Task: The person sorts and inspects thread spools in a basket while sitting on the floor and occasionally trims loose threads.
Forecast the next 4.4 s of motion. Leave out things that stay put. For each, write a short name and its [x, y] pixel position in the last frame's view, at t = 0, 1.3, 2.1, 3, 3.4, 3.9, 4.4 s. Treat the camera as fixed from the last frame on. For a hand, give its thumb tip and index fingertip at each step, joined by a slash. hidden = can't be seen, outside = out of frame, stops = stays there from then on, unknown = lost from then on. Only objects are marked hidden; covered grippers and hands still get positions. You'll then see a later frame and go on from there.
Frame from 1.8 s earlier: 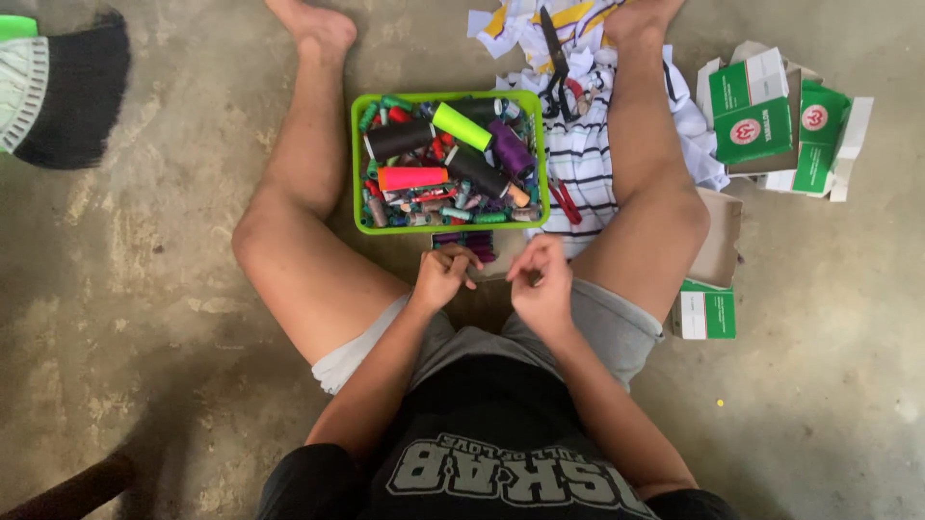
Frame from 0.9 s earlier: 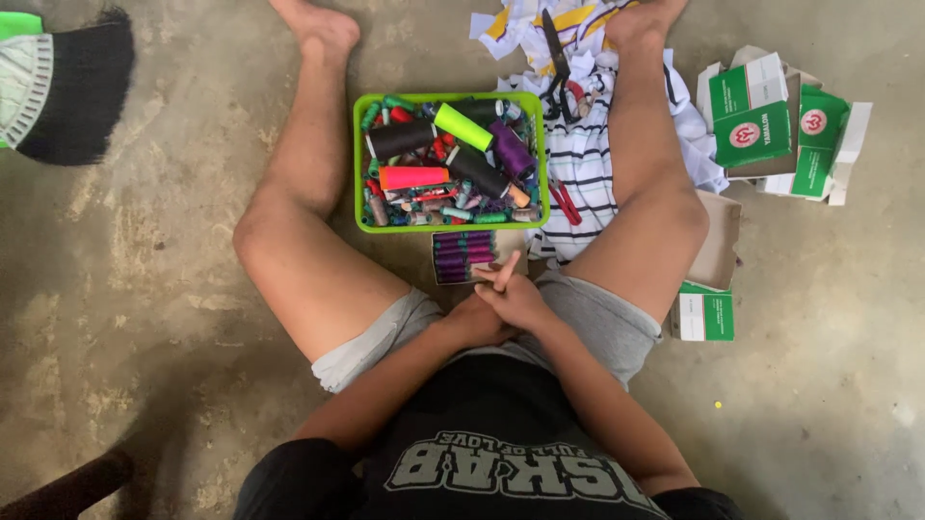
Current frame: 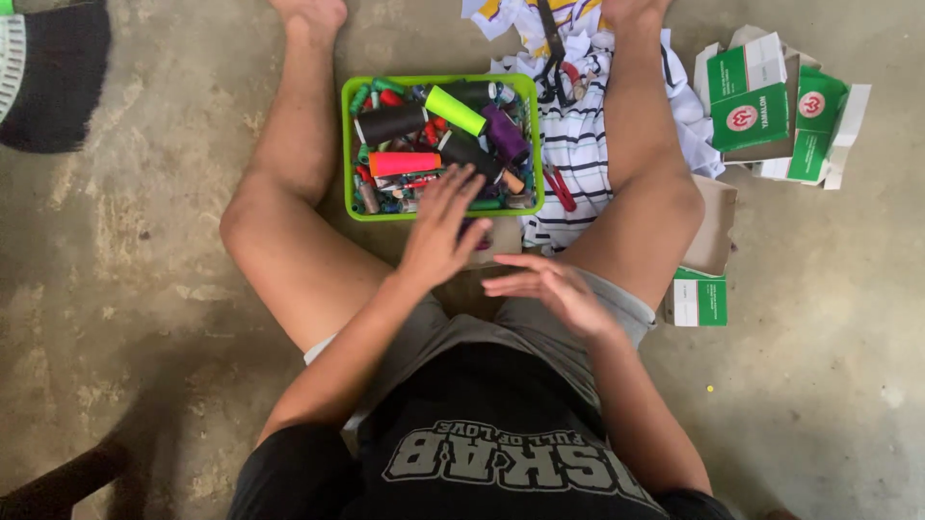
left hand: [490, 220]/[485, 176] [434, 198]/[447, 190] [386, 191]/[385, 191] stops
right hand: [548, 271]/[496, 253] [536, 210]/[537, 201] [474, 184]/[469, 178] [462, 172]/[473, 167] [460, 184]/[459, 173] [430, 141]/[436, 143] [423, 134]/[433, 135]

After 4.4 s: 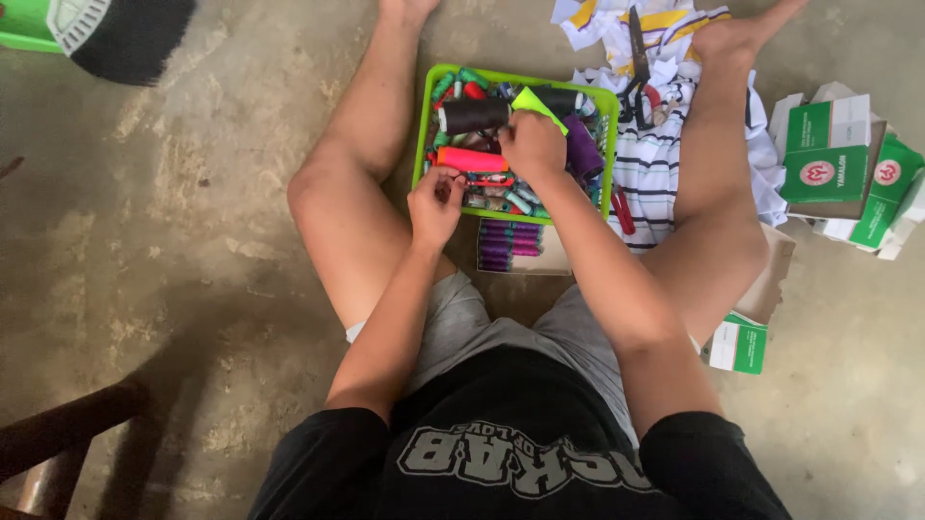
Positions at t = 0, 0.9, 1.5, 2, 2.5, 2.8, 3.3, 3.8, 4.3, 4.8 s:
small purple thread spool with teal ends: hidden [597, 236] [586, 273] [569, 298] [578, 293] [581, 279] [588, 272] [584, 268] [560, 258] [573, 250]
left hand: [461, 179]/[459, 176] [596, 237]/[604, 217] [596, 265]/[601, 268] [577, 281]/[580, 285] [571, 283]/[578, 284] [576, 289]/[573, 255] [566, 285]/[566, 248] [572, 275]/[580, 237] [554, 271]/[555, 244] [564, 269]/[568, 237]
right hand: [504, 130]/[512, 134] [600, 245]/[603, 227] [605, 281]/[603, 266] [580, 301]/[580, 280] [584, 288]/[586, 272] [585, 283]/[593, 269] [590, 278]/[599, 263] [587, 275]/[601, 256] [608, 231]/[600, 231] [614, 213]/[626, 213]

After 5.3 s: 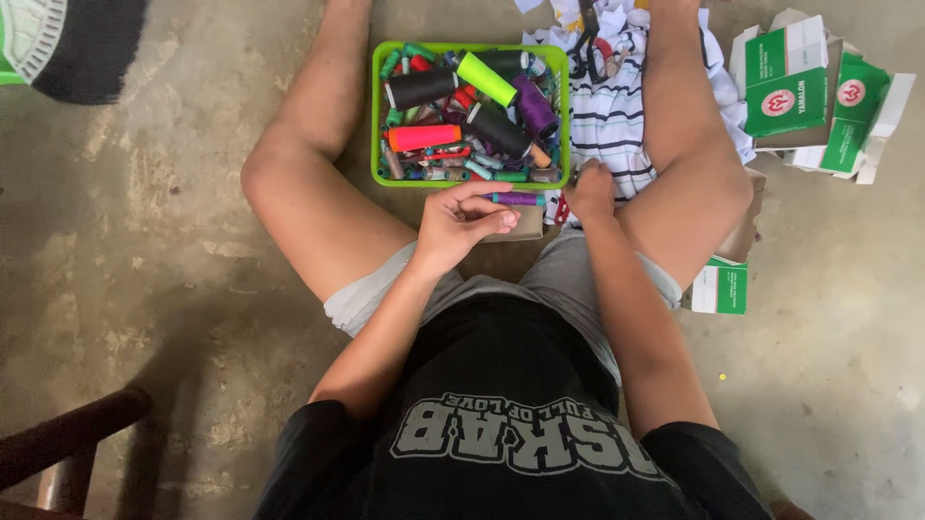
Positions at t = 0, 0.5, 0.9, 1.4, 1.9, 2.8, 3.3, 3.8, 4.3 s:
red thread snips: [567, 201] [581, 175] [597, 205] [554, 222] [554, 224] [552, 225] [548, 224] [557, 225] [549, 227]
right hand: [569, 183]/[586, 172] [596, 162]/[601, 157] [574, 197]/[591, 159] [542, 226]/[538, 202] [546, 224]/[536, 204] stops

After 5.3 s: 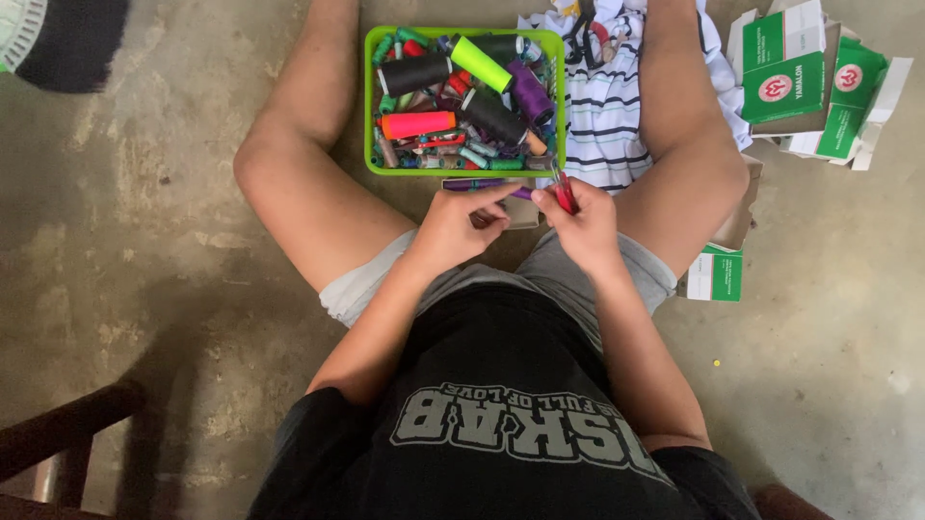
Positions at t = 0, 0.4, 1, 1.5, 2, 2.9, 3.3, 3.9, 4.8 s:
red thread snips: [564, 192] [522, 210] [504, 207] [506, 199] [512, 200] [552, 189] [721, 161] [678, 157] [628, 151]
small purple thread spool with teal ends: [525, 192] [496, 213] [488, 213] hidden hidden hidden hidden hidden hidden
left hand: [503, 224]/[520, 188] [468, 209]/[468, 198] [466, 209]/[467, 199] [466, 208]/[469, 193] [487, 210]/[494, 171] [500, 213]/[508, 192] [526, 179]/[532, 150] [595, 216]/[595, 152] [540, 161]/[551, 114]
right hand: [538, 193]/[546, 210] [507, 221]/[519, 224] [500, 218]/[509, 219] [495, 211]/[506, 214] [493, 201]/[494, 217] [533, 188]/[524, 199] [685, 146]/[697, 151] [580, 158]/[569, 160] [563, 189]/[541, 140]

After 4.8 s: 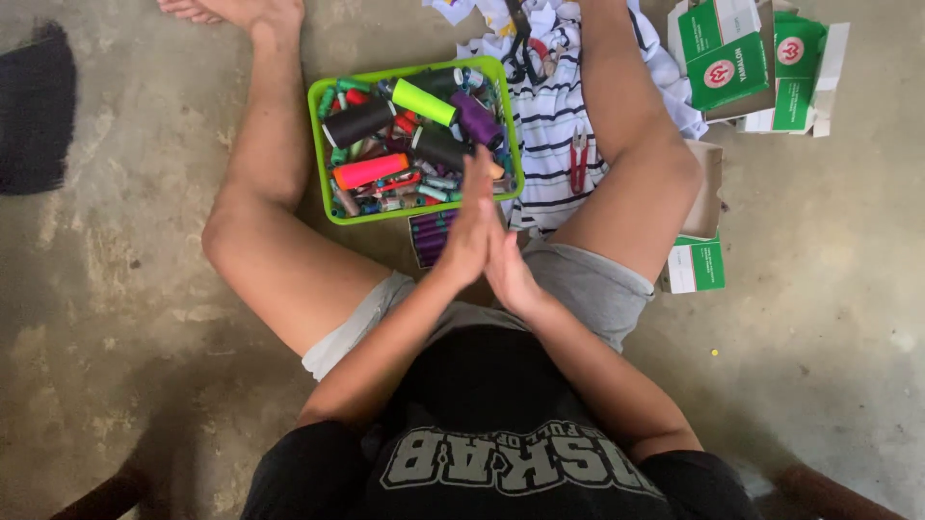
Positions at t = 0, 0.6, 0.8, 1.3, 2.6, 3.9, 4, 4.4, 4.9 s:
left hand: [481, 200]/[486, 150] [539, 268]/[536, 211] [543, 261]/[552, 193] [537, 258]/[541, 200] [552, 286]/[551, 208] [486, 121]/[490, 108] [467, 71]/[476, 55] [535, 65]/[533, 54] [557, 67]/[533, 46]
right hand: [505, 227]/[479, 178] [558, 201]/[557, 150] [550, 217]/[547, 159] [552, 207]/[561, 153] [575, 174]/[579, 131] [585, 111]/[602, 93] [592, 116]/[600, 98] [574, 137]/[598, 108] [577, 138]/[598, 106]

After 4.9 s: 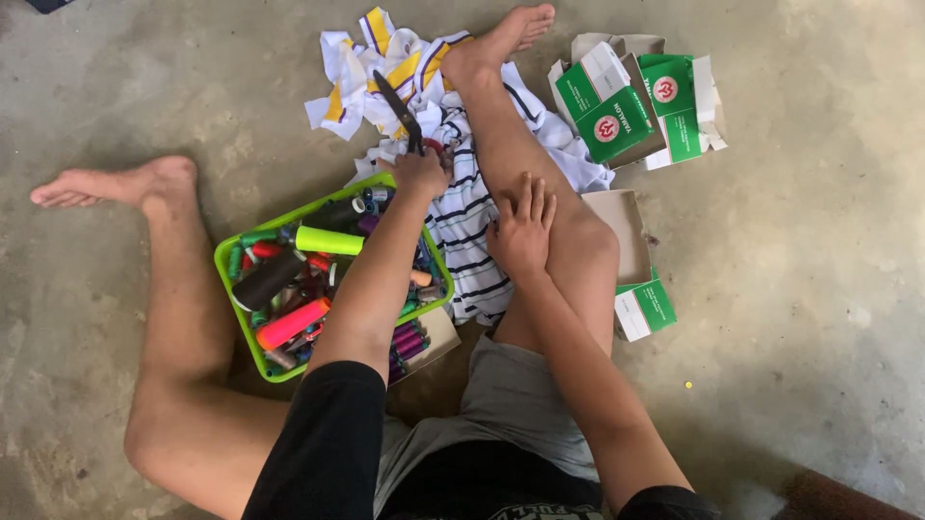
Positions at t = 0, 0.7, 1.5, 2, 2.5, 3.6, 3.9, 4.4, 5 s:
large black scissors: [412, 129] [414, 129] [426, 118] [457, 169] [447, 181] [435, 218] stops
left hand: [453, 165]/[427, 147] [445, 160]/[407, 152] [425, 133]/[426, 144] [467, 213]/[466, 217] [476, 238]/[470, 226] [451, 385]/[453, 371] [419, 405]/[410, 368] [444, 434]/[438, 376] [447, 450]/[437, 384]
right hand: [491, 228]/[501, 196] [493, 224]/[502, 198] [493, 221]/[504, 198] [493, 223]/[506, 200] [478, 241]/[474, 211] [426, 353]/[429, 286] [429, 370]/[416, 311] [431, 391]/[424, 318] [408, 406]/[401, 334]

